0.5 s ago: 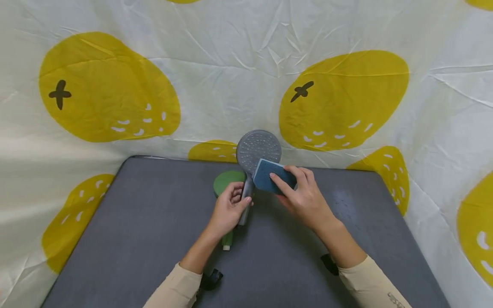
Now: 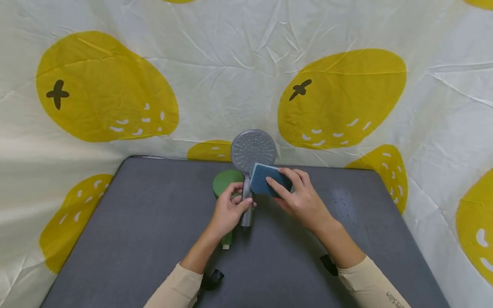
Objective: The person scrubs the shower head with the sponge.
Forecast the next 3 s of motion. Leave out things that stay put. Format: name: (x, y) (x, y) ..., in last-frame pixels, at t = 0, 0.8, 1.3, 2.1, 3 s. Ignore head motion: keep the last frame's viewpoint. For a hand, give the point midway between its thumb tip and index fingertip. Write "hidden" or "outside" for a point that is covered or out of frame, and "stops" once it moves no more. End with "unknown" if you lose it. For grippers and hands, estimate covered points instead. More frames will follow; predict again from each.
silver shower head: (251, 162) (251, 165) (249, 165) (230, 171) (237, 168)
blue sponge: (270, 180) (276, 174) (267, 186) (282, 181) (300, 186)
left hand: (255, 192) (255, 192) (253, 196) (242, 190) (238, 172)
right hand: (276, 191) (283, 186) (276, 198) (289, 191) (308, 196)

